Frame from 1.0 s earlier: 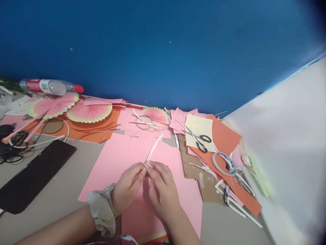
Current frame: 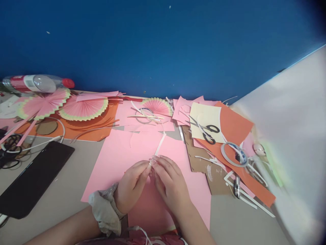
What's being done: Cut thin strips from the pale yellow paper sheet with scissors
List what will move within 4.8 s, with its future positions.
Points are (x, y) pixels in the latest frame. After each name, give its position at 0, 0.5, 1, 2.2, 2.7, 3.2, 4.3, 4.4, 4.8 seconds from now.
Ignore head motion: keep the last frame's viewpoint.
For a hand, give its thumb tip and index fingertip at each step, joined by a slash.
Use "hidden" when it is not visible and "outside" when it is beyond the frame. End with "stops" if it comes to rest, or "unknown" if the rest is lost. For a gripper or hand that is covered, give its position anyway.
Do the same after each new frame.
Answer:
left hand: (150, 167)/(152, 178) (151, 167)/(153, 177) (151, 168)/(152, 178) (146, 161)/(151, 167) (146, 162)/(152, 168) (147, 163)/(154, 166) (151, 168)/(153, 175) stops

